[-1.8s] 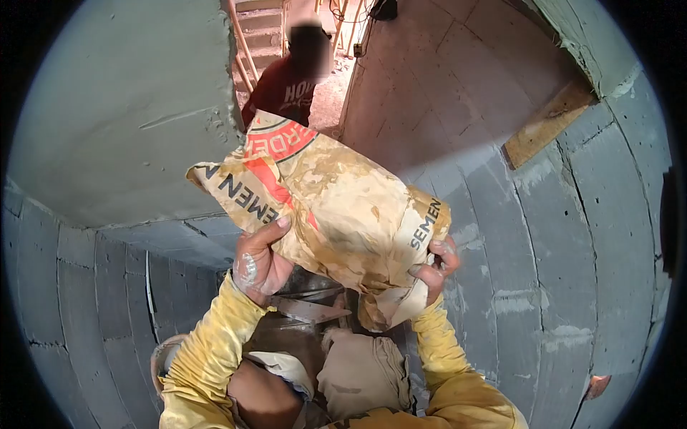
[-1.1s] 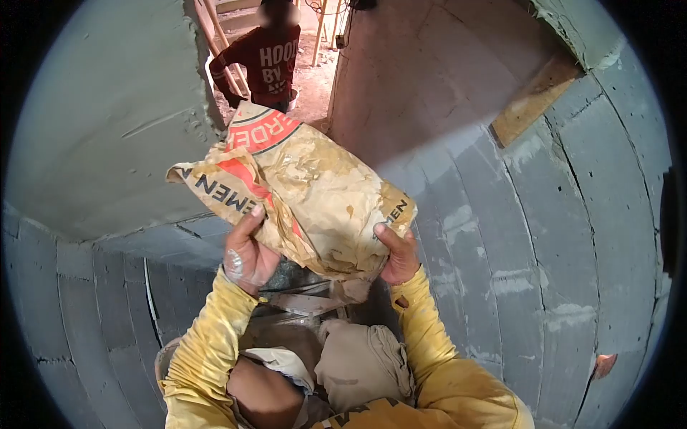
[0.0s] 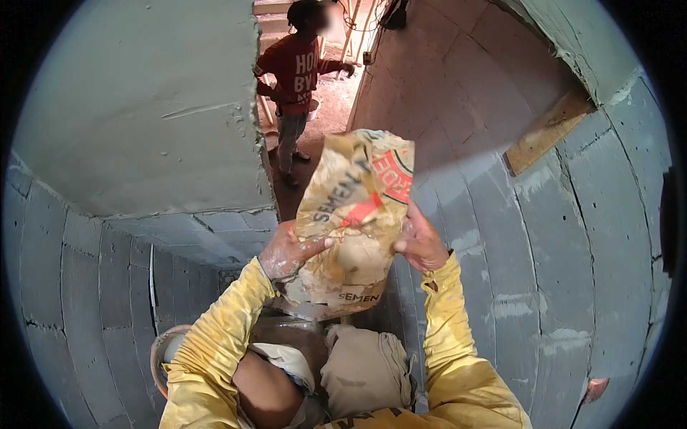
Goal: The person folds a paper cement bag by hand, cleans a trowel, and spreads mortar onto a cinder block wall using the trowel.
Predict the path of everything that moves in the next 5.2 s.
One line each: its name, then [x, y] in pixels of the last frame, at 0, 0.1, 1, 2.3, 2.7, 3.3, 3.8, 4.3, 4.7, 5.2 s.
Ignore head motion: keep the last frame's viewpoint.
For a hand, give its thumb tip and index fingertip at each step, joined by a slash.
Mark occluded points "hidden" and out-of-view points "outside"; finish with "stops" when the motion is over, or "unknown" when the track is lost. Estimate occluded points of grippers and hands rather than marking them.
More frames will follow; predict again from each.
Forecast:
paper cement bag: [352, 223] [338, 210] [354, 204] [356, 279] [330, 255] [331, 252] [306, 246] [322, 245] [329, 236] [304, 213]
left hand: [331, 241]/[334, 226] [324, 231]/[324, 218] [316, 241]/[320, 231] [320, 268]/[320, 253] [301, 257]/[304, 232] [303, 241]/[325, 224] [272, 211]/[287, 200] [213, 189]/[270, 187] [175, 193]/[242, 176] [282, 219]/[297, 204]
right hand: [398, 245]/[390, 195] [372, 255]/[367, 207] [369, 249]/[361, 227] [380, 201]/[354, 182] [352, 212]/[346, 195] [375, 219]/[363, 200] [355, 233]/[340, 201] [379, 233]/[359, 206] [389, 249]/[376, 219] [312, 286]/[295, 274]

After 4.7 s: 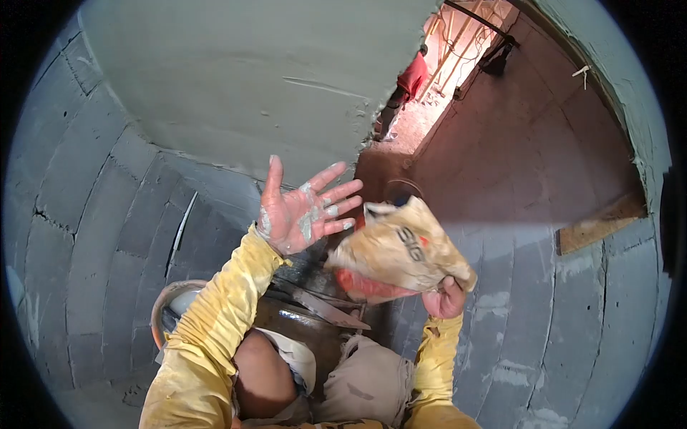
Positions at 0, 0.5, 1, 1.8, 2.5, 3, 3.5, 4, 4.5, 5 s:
paper cement bag: [399, 253] [392, 225] [372, 272] [355, 276] [351, 272] [348, 271] [357, 277] [355, 270] [357, 278] [354, 284]
left hand: [273, 156]/[346, 167] [376, 224]/[389, 214] [384, 262]/[384, 258] [375, 242]/[366, 240] [365, 251]/[353, 247] [361, 238]/[355, 246] [368, 264]/[363, 258] [361, 258]/[356, 253] [377, 255]/[367, 258] [377, 236]/[381, 245]
right hand: [449, 284]/[446, 253] [368, 295]/[361, 277] [409, 246]/[413, 209] [386, 231]/[393, 223] [377, 235]/[377, 234] [392, 258]/[397, 235] [390, 252]/[396, 243] [394, 244]/[398, 235] [386, 250]/[384, 229] [383, 244]/[385, 239]

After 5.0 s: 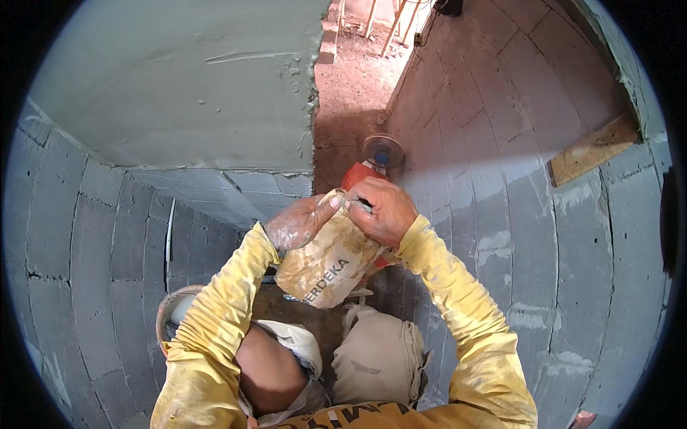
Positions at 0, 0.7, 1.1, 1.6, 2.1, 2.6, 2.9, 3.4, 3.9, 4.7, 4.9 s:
paper cement bag: [331, 255] [339, 256] [331, 265] [342, 268] [340, 254] [341, 269] [339, 259] [336, 253] [333, 251] [340, 260] [334, 254]
left hand: [342, 199]/[353, 207] [343, 220]/[334, 216] [346, 229]/[337, 225] [346, 231]/[338, 230] [342, 218]/[338, 215] [345, 242]/[345, 231] [336, 218]/[334, 212] [330, 206]/[325, 207] [325, 206]/[318, 206] [345, 244]/[347, 222] [337, 240]/[339, 229]
right hand: [353, 206]/[354, 200] [351, 207]/[347, 215] [353, 222]/[348, 223] [366, 230]/[361, 233] [352, 215]/[349, 217] [357, 242]/[353, 232] [390, 219]/[383, 220] [369, 233]/[367, 223] [395, 242]/[395, 238] [411, 229]/[405, 220] [394, 245]/[388, 233]

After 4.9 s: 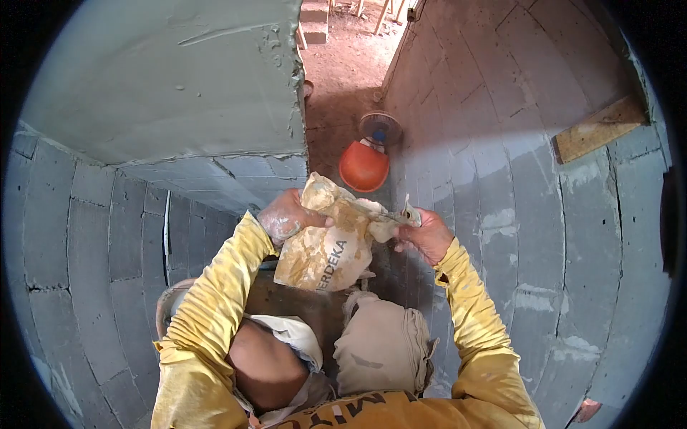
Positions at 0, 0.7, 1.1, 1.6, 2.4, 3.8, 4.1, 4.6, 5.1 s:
paper cement bag: [331, 238] [334, 231] [306, 216] [320, 204] [304, 201] [285, 207] [308, 202] [328, 193] [339, 225]
strip of brown paper: hidden hidden [347, 250] [392, 236] hidden hidden hidden hidden hidden
left hand: [334, 224]/[335, 212] [339, 191]/[339, 193] [287, 175]/[282, 190] [292, 168]/[287, 187] [282, 167]/[277, 180] [255, 173]/[265, 180] [284, 192]/[277, 180] [300, 183]/[295, 169] [320, 238]/[324, 211]
right hand: [395, 226]/[388, 213] [349, 221]/[356, 209] [360, 261]/[372, 254] [420, 254]/[441, 252] [346, 237]/[340, 194] [377, 241]/[380, 230] [353, 216]/[333, 207] [369, 192]/[372, 176] [373, 194]/[363, 180]

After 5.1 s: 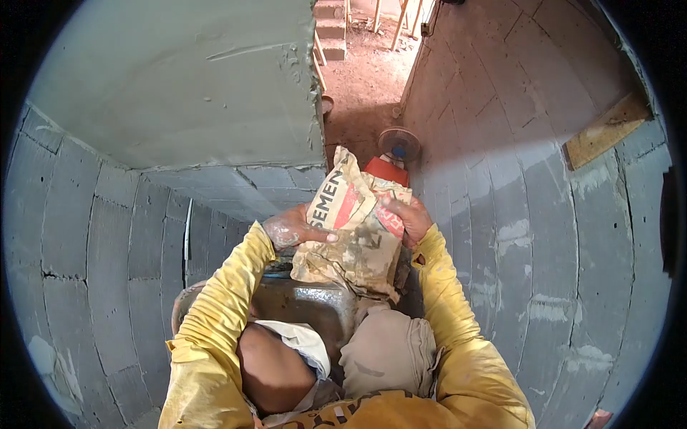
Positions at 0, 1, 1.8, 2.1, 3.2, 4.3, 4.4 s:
paper cement bag: [354, 231] [359, 237] [362, 206] [365, 212] [368, 209] [404, 208] [395, 213]
left hand: [336, 241]/[340, 217] [313, 205]/[322, 198] [333, 208]/[339, 194] [337, 220]/[348, 201] [368, 212]/[365, 185] [386, 227]/[358, 183] [374, 229]/[372, 223]
right hand: [387, 201]/[378, 189] [397, 217]/[389, 202] [414, 172]/[395, 160] [385, 188]/[381, 177] [374, 190]/[362, 183] [410, 199]/[374, 189] [410, 205]/[373, 195]

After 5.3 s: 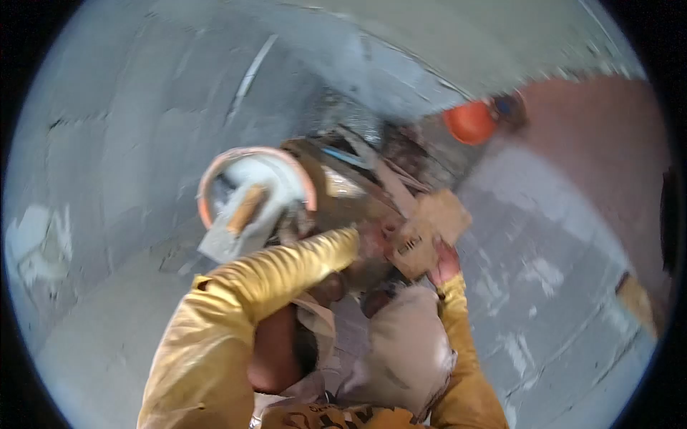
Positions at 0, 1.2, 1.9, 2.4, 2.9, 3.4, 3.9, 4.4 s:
paper cement bag: [427, 232] [390, 233] stops
steel trowel with wooden handle: [243, 217] [243, 217] [243, 217] [243, 217] [243, 217] [232, 221] [156, 280] [86, 85]
left hand: [399, 254]/[395, 230] [264, 173]/[265, 176] [257, 180]/[258, 171] [274, 170]/[273, 168] [249, 183]/[254, 174] [176, 185]/[172, 173] [232, 340]/[232, 337] [241, 396]/[242, 391]
right hand: [437, 236]/[428, 225] [283, 170]/[290, 178] [259, 159]/[280, 173] [259, 171]/[270, 174] [258, 171]/[264, 172] [262, 185]/[248, 200] [183, 256]/[178, 273] [137, 248]/[183, 229]

